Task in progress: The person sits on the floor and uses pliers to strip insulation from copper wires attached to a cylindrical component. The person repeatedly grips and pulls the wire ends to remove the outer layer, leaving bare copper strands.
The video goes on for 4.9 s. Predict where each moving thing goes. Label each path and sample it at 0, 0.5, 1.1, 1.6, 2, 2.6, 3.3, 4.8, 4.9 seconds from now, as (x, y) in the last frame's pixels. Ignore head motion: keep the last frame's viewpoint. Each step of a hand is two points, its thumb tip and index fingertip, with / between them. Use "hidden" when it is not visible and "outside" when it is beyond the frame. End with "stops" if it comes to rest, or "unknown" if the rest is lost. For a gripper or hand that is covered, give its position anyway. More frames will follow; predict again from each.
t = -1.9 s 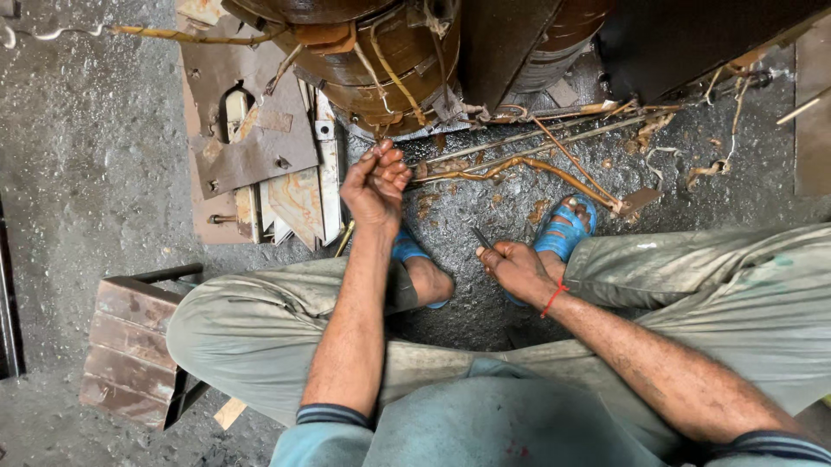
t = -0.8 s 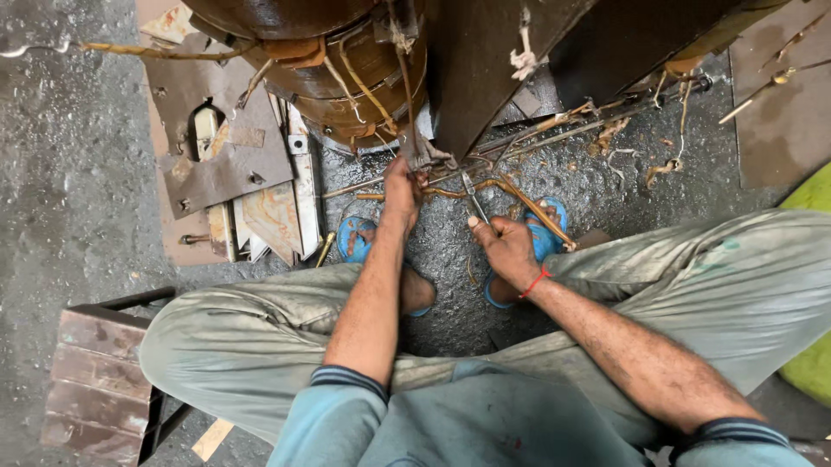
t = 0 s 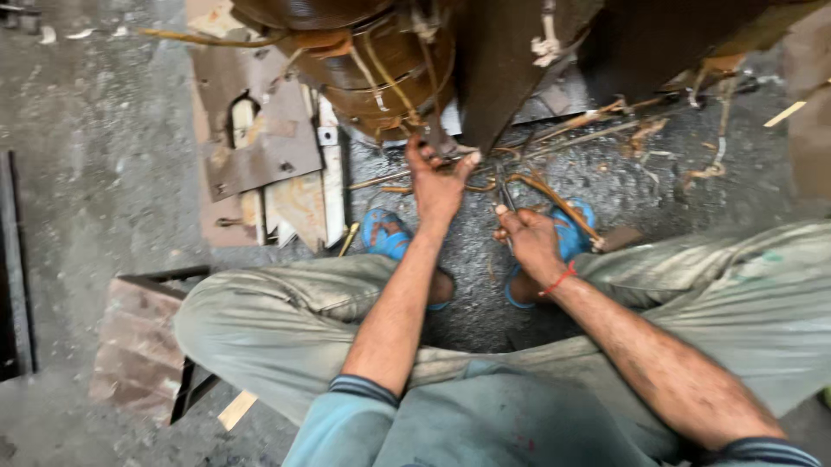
metal pliers: (505, 196) (488, 197) (477, 208) (490, 210) (493, 206) (483, 205) (505, 214) hidden hidden
insulated lead wire with small brown tag: (444, 143) (438, 132) (447, 152) (440, 157) (439, 155) (427, 155) (413, 145) (466, 138) (464, 137)
left hand: (459, 164)/(414, 137) (400, 155)/(399, 141) (465, 173)/(440, 153) (462, 195)/(454, 175) (450, 177)/(443, 159) (451, 161)/(426, 130) (428, 143)/(401, 141) (458, 143)/(448, 147) (458, 144)/(450, 151)
right hand: (499, 212)/(500, 231) (484, 219)/(488, 241) (474, 225)/(485, 247) (492, 219)/(488, 236) (491, 229)/(495, 249) (492, 228)/(490, 238) (502, 230)/(503, 245) (482, 157)/(491, 122) (476, 148)/(482, 119)

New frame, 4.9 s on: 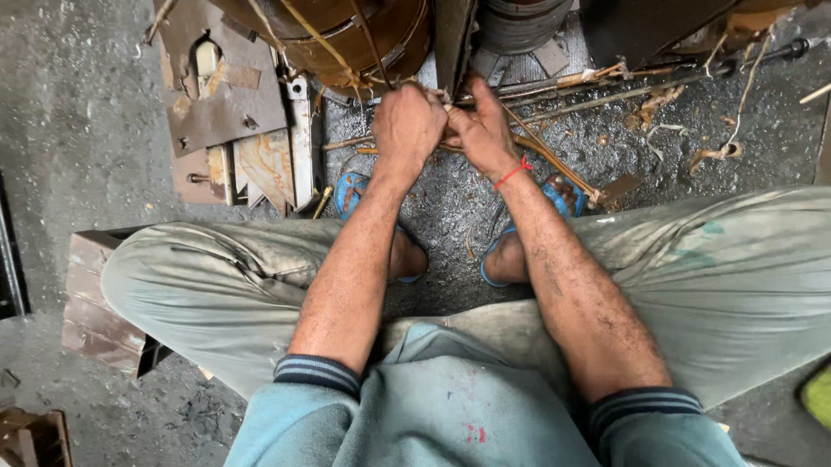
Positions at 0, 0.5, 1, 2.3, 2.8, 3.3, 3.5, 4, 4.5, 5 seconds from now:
insulated lead wire with small brown tag: (436, 95) (392, 109) (384, 115) (401, 107) (388, 110) (391, 95) (395, 93) (414, 93) (411, 93) (407, 91)
left hand: (430, 102)/(422, 110) (408, 114)/(406, 103) (414, 116)/(412, 102) (419, 106)/(421, 104) (404, 90)/(424, 90) (406, 84)/(421, 77) (417, 87)/(428, 66) (455, 103)/(455, 82) (452, 95)/(450, 93) (438, 94)/(446, 83)
right hand: (446, 108)/(456, 76) (439, 96)/(449, 102) (427, 110)/(443, 101) (429, 108)/(448, 96) (425, 124)/(444, 85) (420, 101)/(425, 80) (419, 90)/(432, 84) (436, 141)/(443, 133) (429, 114)/(429, 54) (441, 103)/(436, 90)

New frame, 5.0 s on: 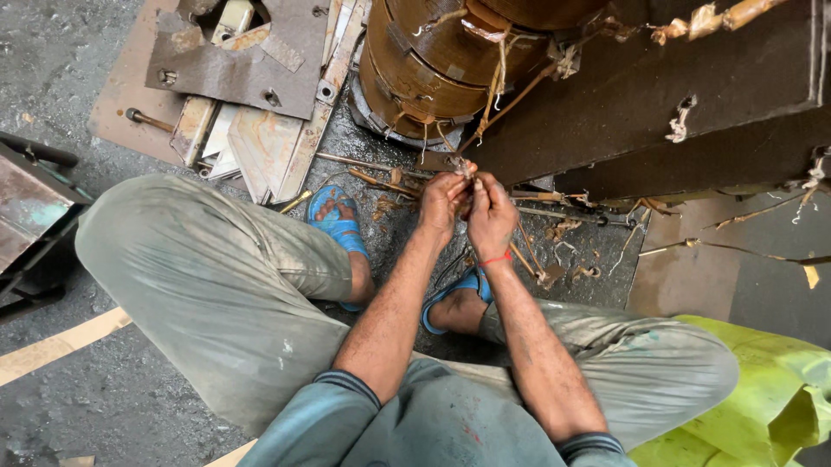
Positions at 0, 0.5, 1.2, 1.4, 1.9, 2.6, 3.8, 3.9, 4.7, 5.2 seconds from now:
left hand: (462, 176)/(467, 172) (456, 183)/(460, 177) (468, 192)/(471, 166) (468, 189)/(471, 167) (460, 189)/(461, 179) (461, 194)/(466, 177) (455, 179)/(455, 179) (455, 182)/(458, 180) (451, 188)/(458, 186) (446, 185)/(451, 182)
right hand: (480, 187)/(478, 177) (463, 213)/(461, 199) (480, 178)/(485, 159) (478, 191)/(475, 179) (469, 215)/(468, 204) (472, 176)/(478, 167) (475, 176)/(485, 154) (474, 171)/(484, 147) (444, 219)/(440, 210) (466, 203)/(466, 181)

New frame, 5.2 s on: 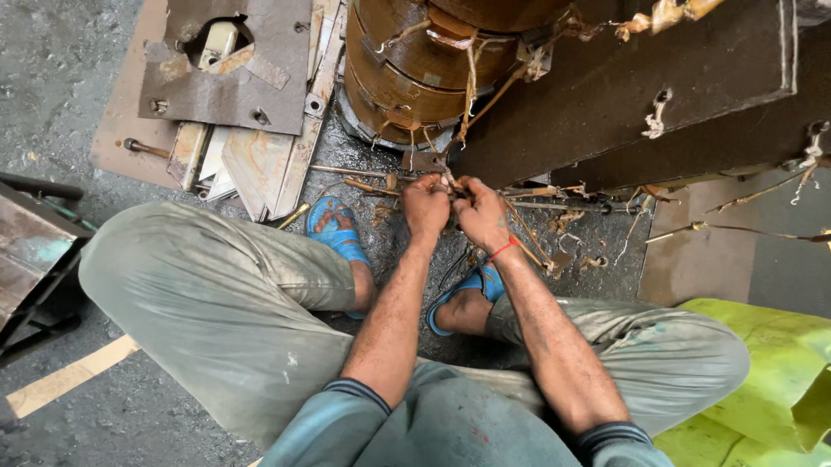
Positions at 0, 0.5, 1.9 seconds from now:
right hand: (459, 201)/(457, 178) (462, 185)/(457, 183) (475, 167)/(470, 169)

